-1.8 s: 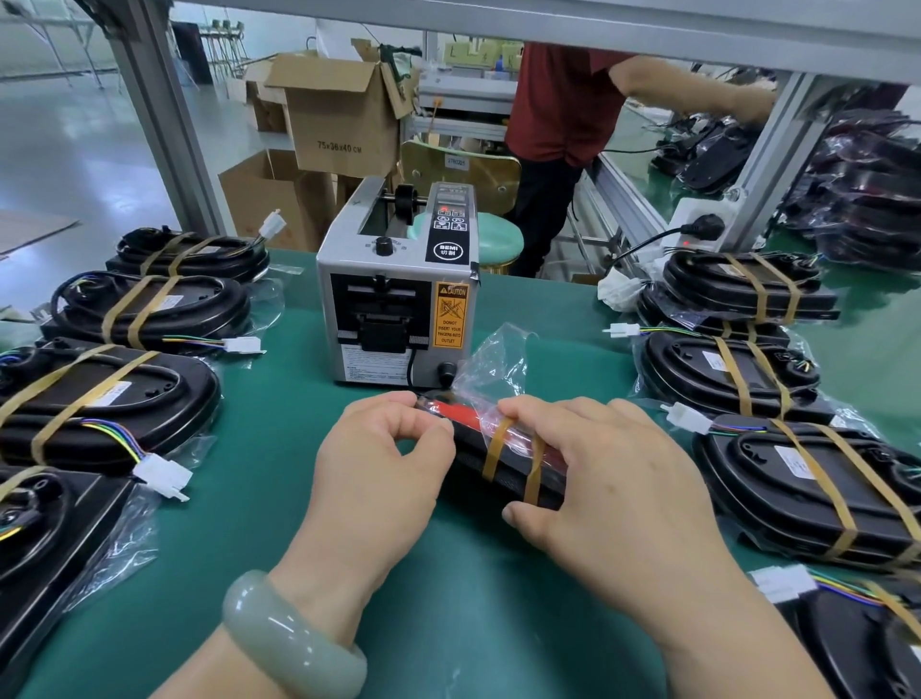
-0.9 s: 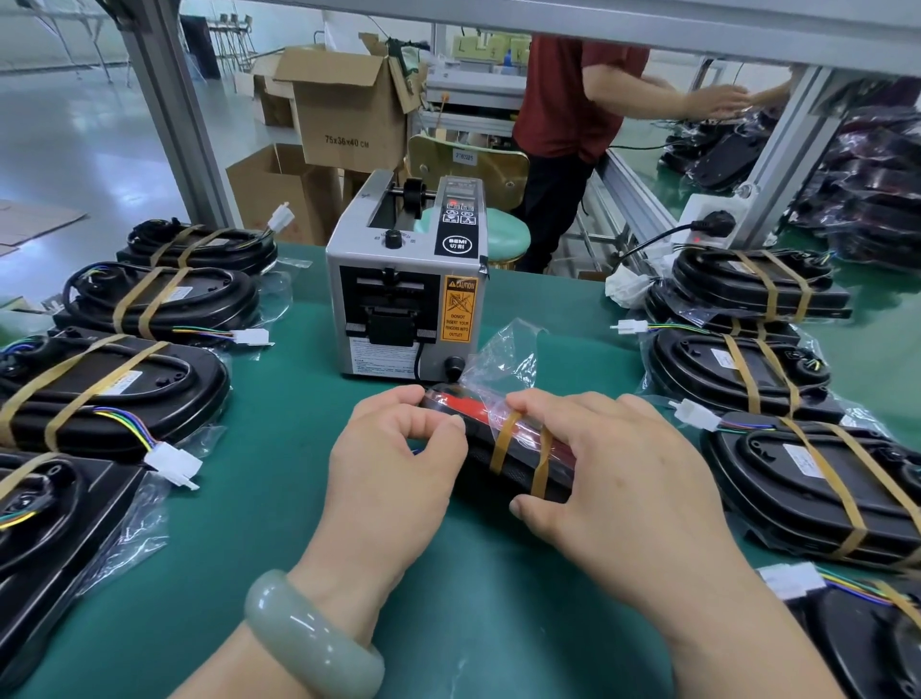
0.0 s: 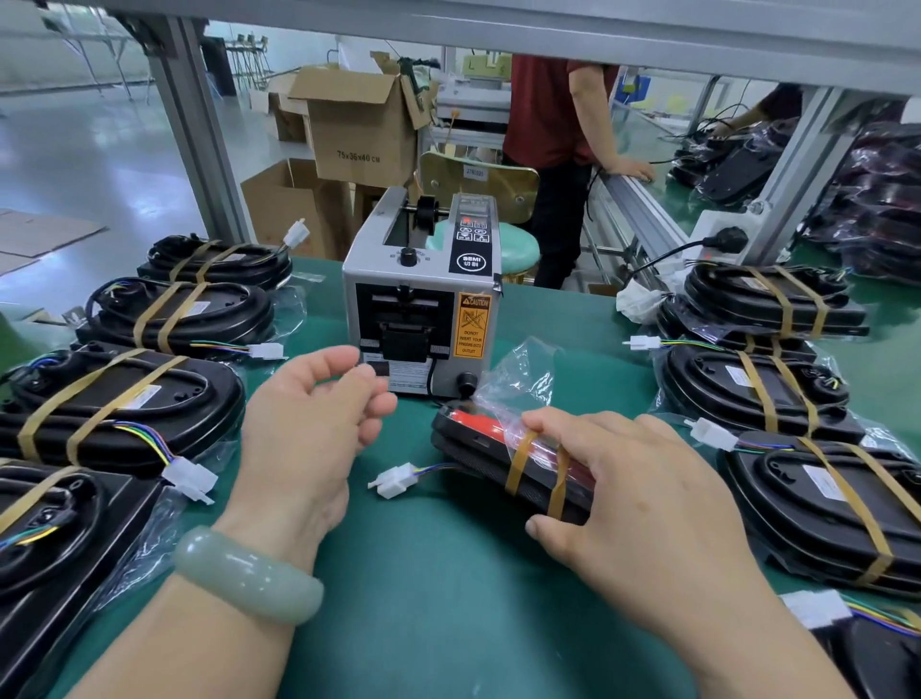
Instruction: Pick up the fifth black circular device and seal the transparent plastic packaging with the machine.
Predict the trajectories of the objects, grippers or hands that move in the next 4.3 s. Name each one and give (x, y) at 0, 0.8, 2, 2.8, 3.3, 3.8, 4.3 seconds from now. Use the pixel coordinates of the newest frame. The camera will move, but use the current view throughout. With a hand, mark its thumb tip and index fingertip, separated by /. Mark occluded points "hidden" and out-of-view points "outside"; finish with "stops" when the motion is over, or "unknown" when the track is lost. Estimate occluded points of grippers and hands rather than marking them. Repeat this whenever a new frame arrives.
left hand: (364, 365)/(356, 357) (354, 318)/(370, 364) (376, 324)/(361, 348) (397, 321)/(409, 321) (404, 313)/(406, 318) (395, 325)/(393, 323) (452, 374)/(438, 389)

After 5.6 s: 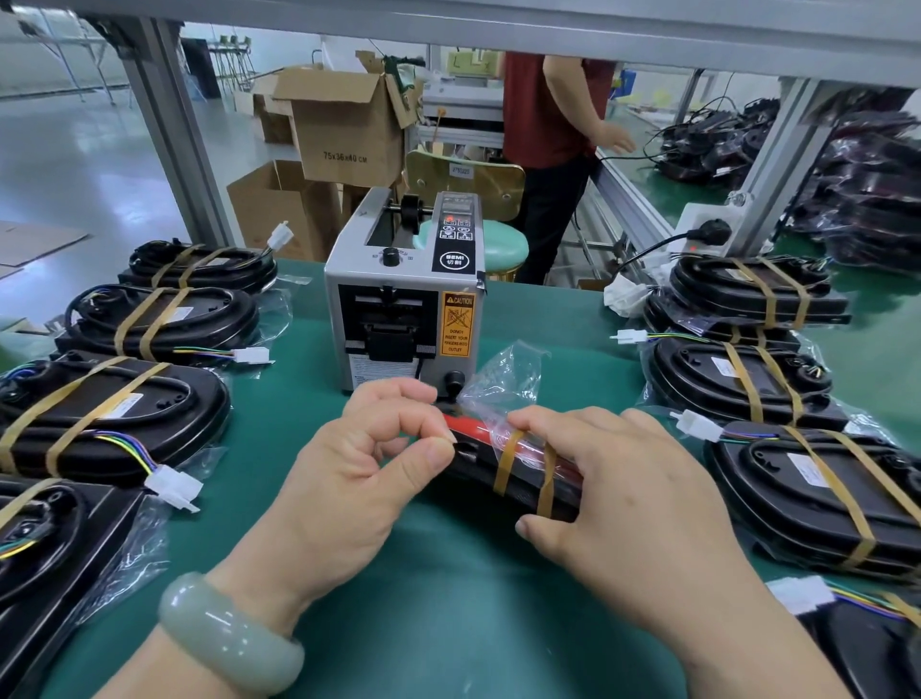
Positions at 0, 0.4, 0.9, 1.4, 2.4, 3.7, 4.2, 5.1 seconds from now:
left hand: (457, 447)/(455, 456) (459, 437)/(448, 454) (457, 439)/(458, 452) (453, 440)/(463, 444) (453, 441)/(462, 455) (388, 324)/(392, 324) (384, 312)/(379, 313) (426, 398)/(420, 424)

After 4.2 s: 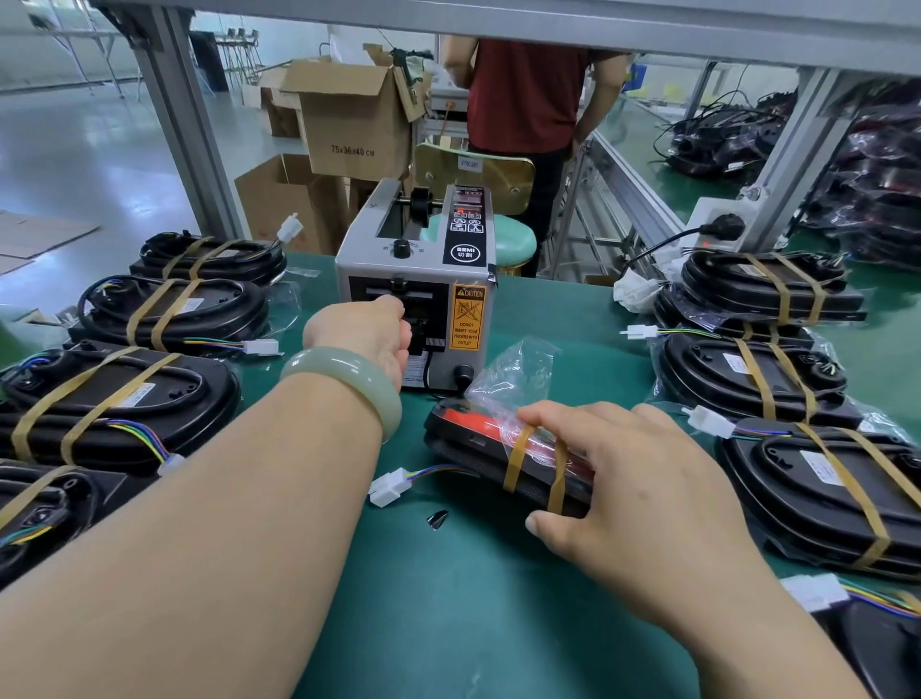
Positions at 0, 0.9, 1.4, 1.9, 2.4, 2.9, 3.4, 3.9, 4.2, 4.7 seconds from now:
left hand: (394, 304)/(389, 306) (436, 390)/(430, 416) (446, 429)/(449, 461) (460, 428)/(468, 460) (464, 424)/(476, 451) (470, 420)/(482, 448) (465, 422)/(476, 453) (470, 418)/(485, 447) (473, 413)/(446, 418) (515, 410)/(480, 371)
right hand: (521, 536)/(520, 411) (523, 534)/(520, 409) (523, 530)/(520, 411) (522, 525)/(519, 409) (519, 524)/(516, 407) (516, 519)/(516, 408) (516, 517)/(520, 403) (516, 516)/(519, 406) (528, 514)/(520, 411) (521, 515)/(532, 388)

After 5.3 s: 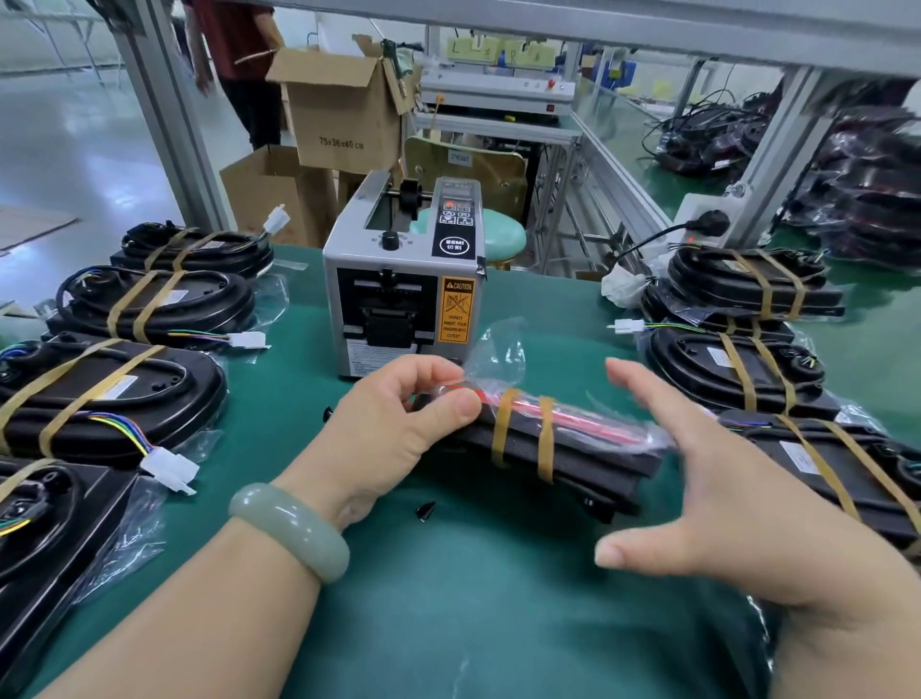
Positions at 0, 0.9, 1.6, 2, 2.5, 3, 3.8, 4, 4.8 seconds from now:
black oval device with red lens, rubber bands and clear plastic: (540, 440) (534, 413) (520, 408) (516, 407) (519, 409) (532, 416) (541, 421) (544, 422) (528, 414)
left hand: (488, 394)/(470, 377) (516, 292)/(502, 328) (380, 303)/(384, 303) (380, 295)/(376, 299) (422, 298)/(415, 327) (512, 361)/(546, 393) (522, 364)/(528, 414) (524, 372)/(514, 428) (522, 341)/(514, 342)
right hand: (595, 577)/(584, 359) (527, 491)/(553, 354) (539, 487)/(552, 383) (534, 485)/(551, 381) (527, 482)/(546, 381) (524, 484)/(532, 380) (524, 483)/(545, 369) (519, 485)/(546, 372) (517, 480)/(530, 391)

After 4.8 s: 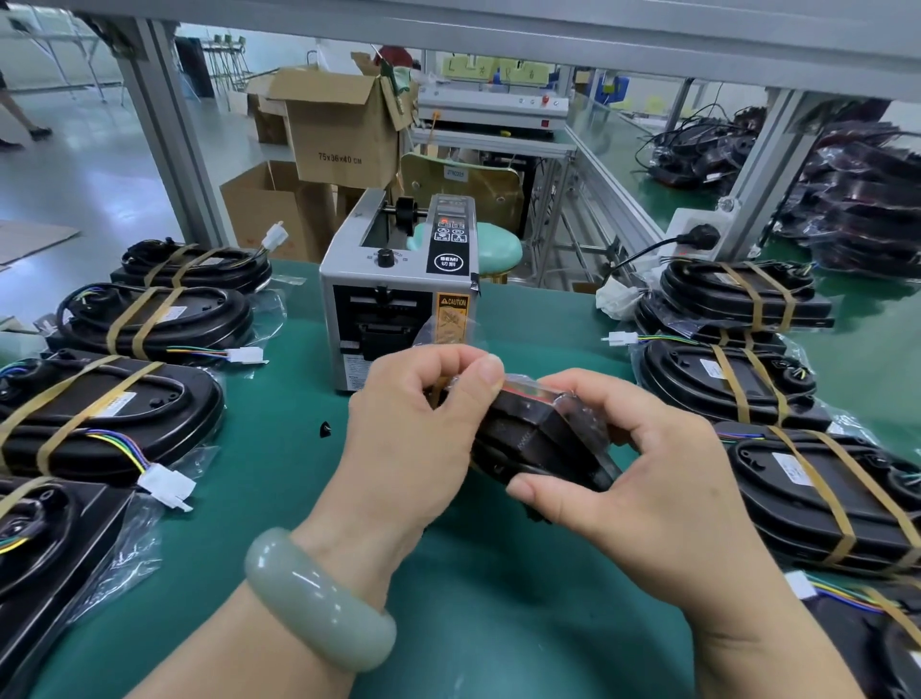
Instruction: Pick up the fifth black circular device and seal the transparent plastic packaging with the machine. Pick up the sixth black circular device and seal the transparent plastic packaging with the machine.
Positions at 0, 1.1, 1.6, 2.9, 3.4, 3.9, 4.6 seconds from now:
black oval device with red lens, rubber bands and clear plastic: (521, 429) (473, 406) (521, 362) (109, 246) (126, 249) (147, 252) (139, 239)
left hand: (515, 358)/(507, 359) (392, 423)/(411, 369) (401, 431)/(377, 290) (63, 199)/(87, 231) unknown
right hand: (510, 496)/(523, 408) (584, 418)/(542, 366) (596, 432)/(583, 351) (528, 423)/(508, 400) (517, 424)/(504, 410) (508, 424)/(507, 413) (850, 428)/outside

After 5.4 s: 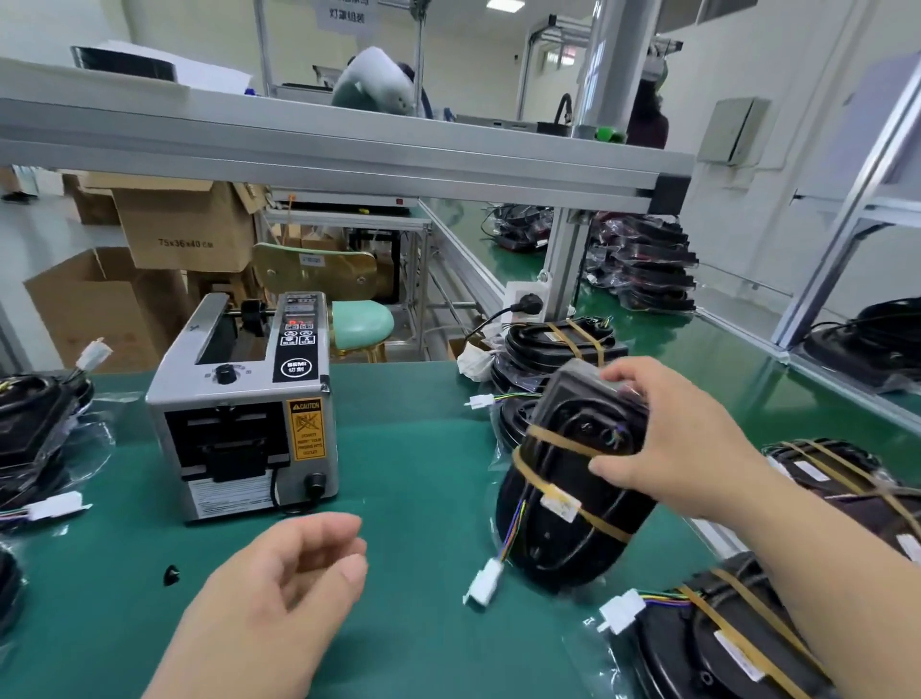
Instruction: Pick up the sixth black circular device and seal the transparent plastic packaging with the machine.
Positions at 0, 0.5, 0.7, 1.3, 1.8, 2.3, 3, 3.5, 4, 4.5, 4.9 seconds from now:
black oval device with rubber bands and clear plastic: (576, 476) (410, 516) (377, 517) (384, 506) (384, 513) (391, 515) (393, 524) stops
left hand: (361, 569)/(365, 531) (417, 564)/(413, 426) (371, 579)/(355, 462) (220, 442)/(214, 453) (219, 438)/(220, 442) (231, 438)/(234, 437) (216, 443)/(213, 448) (237, 431)/(242, 432) (231, 429)/(237, 438) (236, 438)/(236, 463) (322, 505)/(341, 516)
right hand: (586, 466)/(589, 381) (419, 551)/(404, 428) (416, 593)/(410, 424) (370, 586)/(391, 458) (372, 600)/(396, 470) (379, 596)/(406, 475) (365, 613)/(396, 486) (370, 617)/(396, 490) (358, 619)/(390, 489) (364, 613)/(400, 484) (364, 608)/(400, 483)

